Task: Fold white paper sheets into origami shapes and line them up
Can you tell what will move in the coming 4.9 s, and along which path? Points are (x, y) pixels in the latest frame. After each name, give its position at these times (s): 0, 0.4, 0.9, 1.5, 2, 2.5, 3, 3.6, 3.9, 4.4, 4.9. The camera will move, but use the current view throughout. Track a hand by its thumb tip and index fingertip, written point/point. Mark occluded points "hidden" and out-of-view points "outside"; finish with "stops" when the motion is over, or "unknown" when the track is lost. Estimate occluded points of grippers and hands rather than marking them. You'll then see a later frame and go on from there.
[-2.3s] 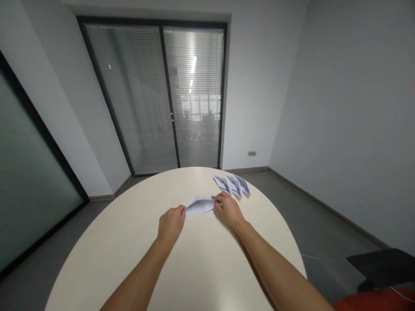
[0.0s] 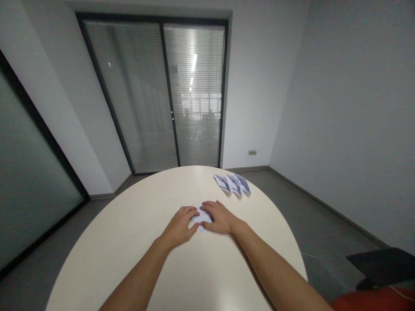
left hand: (197, 223)/(201, 216) (196, 224)/(199, 220) (196, 222)/(196, 218) (196, 219)/(199, 214) (195, 220)/(199, 217) (197, 226)/(201, 221) (199, 221)/(201, 221) (195, 218)/(198, 221) (195, 216)/(197, 219) (190, 210)/(192, 212) (189, 212)/(191, 210)
right hand: (202, 225)/(199, 209) (202, 223)/(203, 204) (204, 218)/(202, 209) (205, 214)/(205, 207) (204, 221)/(202, 212) (206, 217)/(204, 216) (203, 224)/(203, 222) (207, 221)/(203, 218) (206, 213)/(203, 214) (207, 211)/(201, 198) (206, 214)/(199, 210)

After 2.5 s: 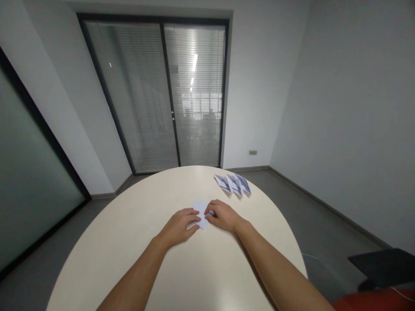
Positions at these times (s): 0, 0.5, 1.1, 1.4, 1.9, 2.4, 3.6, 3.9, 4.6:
folded white paper: (202, 215) (201, 213) (201, 215) (201, 215) (200, 218) (201, 221) stops
left hand: (198, 226)/(202, 221) (200, 221)/(202, 221) (196, 218)/(199, 220) (196, 216)/(198, 219) (191, 210)/(193, 212) (190, 212)/(191, 210) (195, 223)/(201, 215) (195, 223)/(200, 215) (195, 218)/(199, 205)
right hand: (207, 217)/(205, 216) (204, 224)/(204, 222) (208, 221)/(204, 218) (207, 213)/(204, 213) (208, 211)/(202, 198) (207, 213)/(200, 210) (206, 215)/(204, 209) (211, 210)/(209, 211) (208, 206)/(205, 203)

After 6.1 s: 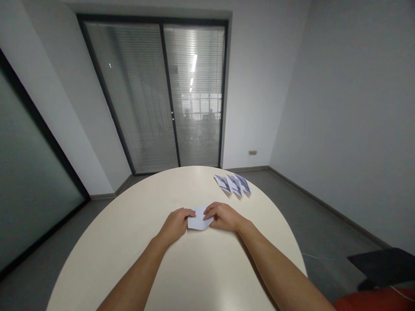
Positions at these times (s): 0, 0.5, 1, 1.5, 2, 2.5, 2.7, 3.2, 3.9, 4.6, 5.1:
left hand: (187, 219)/(197, 216) (198, 225)/(201, 219) (198, 220)/(199, 220) (193, 214)/(197, 210) (191, 215)/(197, 202) (196, 218)/(201, 211) (195, 217)/(201, 211) (195, 217)/(200, 210) stops
right hand: (212, 223)/(203, 221) (211, 227)/(202, 217) (212, 216)/(205, 213) (210, 211)/(208, 208) (211, 211)/(207, 209) (206, 217)/(200, 212) (201, 224)/(197, 210) (204, 220)/(202, 205) (206, 217)/(202, 214) (205, 218)/(201, 217) (203, 218)/(200, 218)

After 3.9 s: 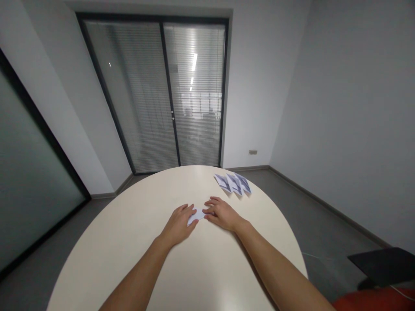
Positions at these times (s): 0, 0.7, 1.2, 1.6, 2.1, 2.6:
left hand: (196, 220)/(197, 211) (197, 220)/(197, 209) (197, 218)/(197, 210) (195, 218)/(197, 209) (192, 209)/(193, 201) (195, 214)/(200, 204)
right hand: (205, 216)/(202, 213) (204, 217)/(201, 217) (202, 217)/(200, 217) (203, 214)/(200, 215) (205, 208)/(198, 204) (210, 208)/(199, 204)

